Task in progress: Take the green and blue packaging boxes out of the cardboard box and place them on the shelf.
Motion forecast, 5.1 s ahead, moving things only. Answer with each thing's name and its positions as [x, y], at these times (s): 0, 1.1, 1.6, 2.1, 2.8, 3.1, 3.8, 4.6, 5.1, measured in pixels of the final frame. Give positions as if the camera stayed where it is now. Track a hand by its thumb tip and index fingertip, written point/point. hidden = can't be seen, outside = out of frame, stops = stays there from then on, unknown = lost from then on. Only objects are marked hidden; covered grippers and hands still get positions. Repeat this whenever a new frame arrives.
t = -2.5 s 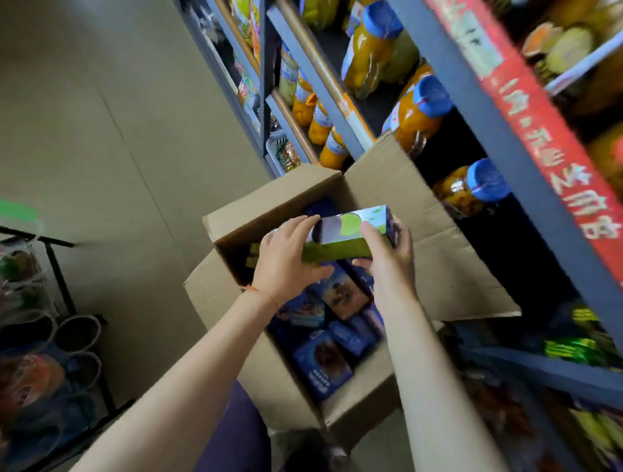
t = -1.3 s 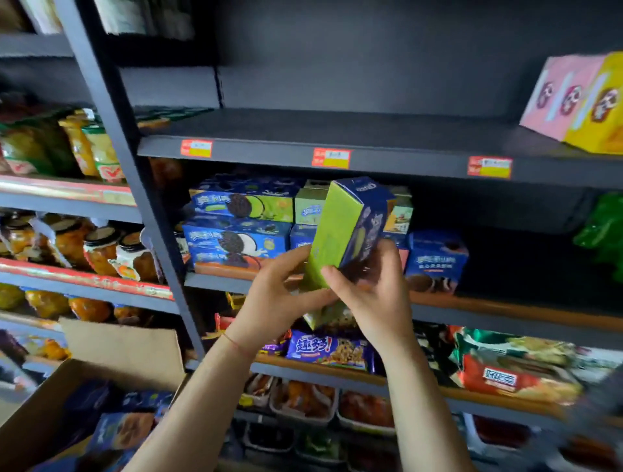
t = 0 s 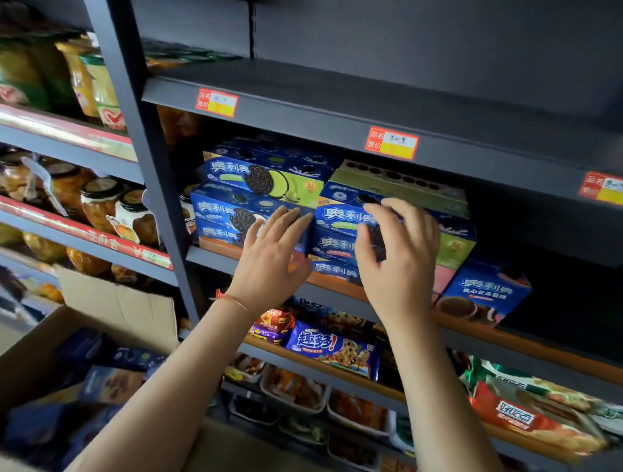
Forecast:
long green and blue Oreo box: [394, 226] hidden hidden hidden hidden hidden [422, 237] stops
long green and blue Oreo box: hidden [117, 350] [124, 354] [114, 353] [91, 341] [71, 305] [253, 234] [248, 181] [239, 182]
left hand: [307, 255]/[305, 217] [45, 422]/[32, 404] [53, 415]/[41, 405] [52, 416]/[40, 407] [50, 383]/[42, 388] [57, 310]/[79, 309] [247, 264]/[253, 263] [229, 211]/[235, 195] [201, 228]/[213, 217]
right hand: [369, 221]/[375, 207] [122, 400]/[128, 387] [138, 357]/[153, 365] [127, 357]/[132, 361] [104, 341]/[112, 345] [105, 301]/[90, 310] [267, 270]/[293, 228] [257, 181]/[277, 152] [209, 180]/[225, 154]

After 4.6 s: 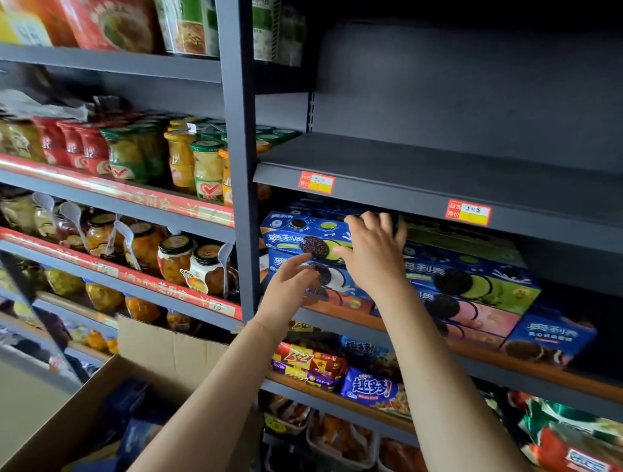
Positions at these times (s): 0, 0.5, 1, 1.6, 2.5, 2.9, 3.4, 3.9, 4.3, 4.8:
blue chocolate Oreo cake box: outside outside outside outside [162, 422] [254, 348] [447, 356] [567, 375] [600, 389] [609, 422]
left hand: [312, 268]/[313, 253] [287, 284]/[296, 273] [131, 465]/outside outside/[92, 455] [132, 416]/[130, 407] [227, 341]/[224, 335] [451, 349]/[440, 351] [609, 377]/[575, 347] [587, 377]/[586, 348] [613, 454]/[576, 397]
right hand: [335, 242]/[348, 217] [308, 246]/[317, 223] [186, 445]/[183, 446] outside [161, 401]/[163, 406] [268, 346]/[268, 350] [504, 358]/[489, 349] outside/[567, 366] outside/[607, 385] outside

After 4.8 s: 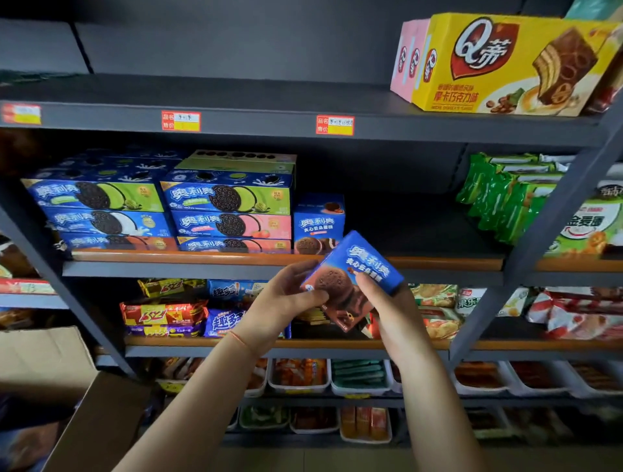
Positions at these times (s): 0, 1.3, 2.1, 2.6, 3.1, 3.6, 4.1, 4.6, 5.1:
blue chocolate Oreo cake box: [350, 279] [373, 222] [326, 219] stops
blue and pink Oreo cake box: outside outside outside outside outside outside outside outside [188, 277]
blue Oreo cream cake box: [319, 226] [324, 212] hidden hidden hidden hidden hidden hidden hidden
left hand: [325, 297]/[321, 267] [325, 256]/[332, 223] [308, 223]/[282, 175] [294, 214]/[274, 175] [104, 329]/[110, 336] outside outside outside [174, 283]/[168, 269]
right hand: [354, 276]/[357, 265] [369, 225]/[386, 211] [321, 232]/[343, 202] [321, 227]/[352, 203] [132, 325]/[133, 336] outside outside outside [193, 282]/[204, 273]

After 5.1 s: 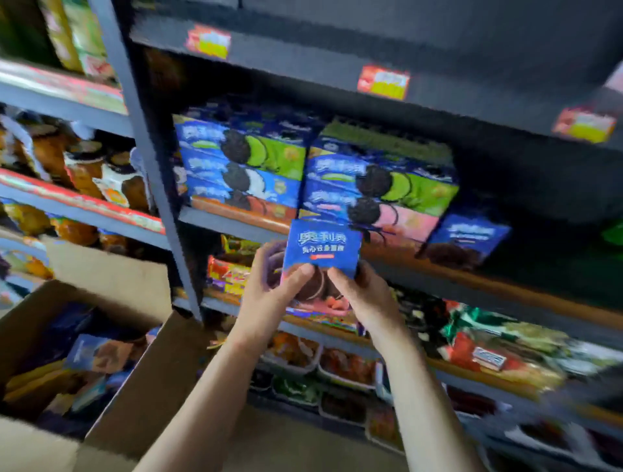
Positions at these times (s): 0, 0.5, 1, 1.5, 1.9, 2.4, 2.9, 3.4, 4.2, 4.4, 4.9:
blue and pink Oreo cake box: [320, 263] [501, 266] [577, 239] [513, 240] stops
blue chocolate Oreo cake box: [68, 320] [68, 320] [68, 320] [68, 320] [68, 320] [68, 320] [68, 320] [68, 320] [67, 320] [56, 323] [51, 312]
blue and orange Oreo cocoa crisp box: hidden hidden hidden hidden hidden hidden [129, 362] [129, 364] [141, 371] stops
left hand: [310, 268]/[293, 246] [477, 280]/[467, 240] [487, 246]/[501, 211] [459, 253]/[473, 217] [371, 252]/[372, 258] [93, 370]/[100, 382] [40, 400]/[39, 408] [38, 392]/[41, 402] [21, 366]/[22, 375] [24, 363]/[23, 368] [34, 308]/[36, 310]
right hand: [321, 269]/[328, 260] [503, 290]/[521, 250] [568, 260]/outside [523, 257]/[547, 238] [398, 271]/[400, 281] [140, 355]/[138, 356] [116, 357]/[131, 345] [126, 359]/[139, 351] [58, 340]/[73, 314] [49, 340]/[63, 314] [49, 290]/[69, 292]

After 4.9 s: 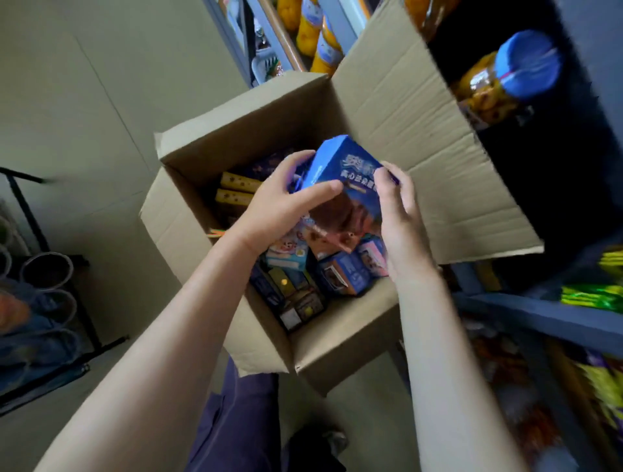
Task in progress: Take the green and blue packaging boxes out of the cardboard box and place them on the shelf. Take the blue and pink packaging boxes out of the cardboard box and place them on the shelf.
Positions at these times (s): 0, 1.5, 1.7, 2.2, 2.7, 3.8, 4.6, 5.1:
light blue and pink cartoon snack box: [288, 248] [288, 248] [288, 248] [288, 248] [288, 248] [288, 248] [284, 249] [443, 271]

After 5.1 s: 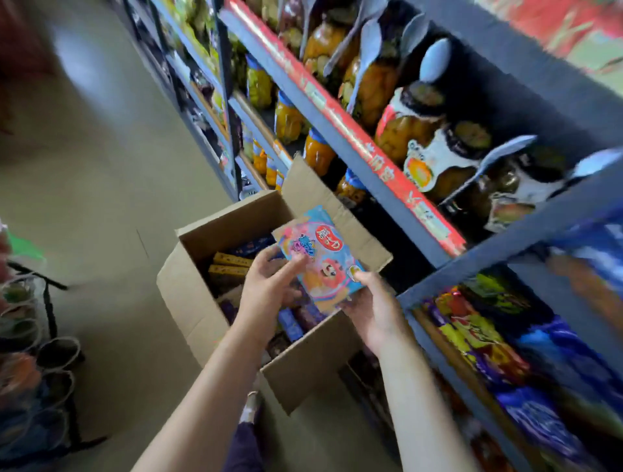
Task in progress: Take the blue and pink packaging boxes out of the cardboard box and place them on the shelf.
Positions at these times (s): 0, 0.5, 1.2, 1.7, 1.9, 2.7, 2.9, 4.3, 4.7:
blue and orange Oreo cocoa crisp box: hidden hidden hidden hidden hidden [292, 320] [293, 311] [597, 53] hidden

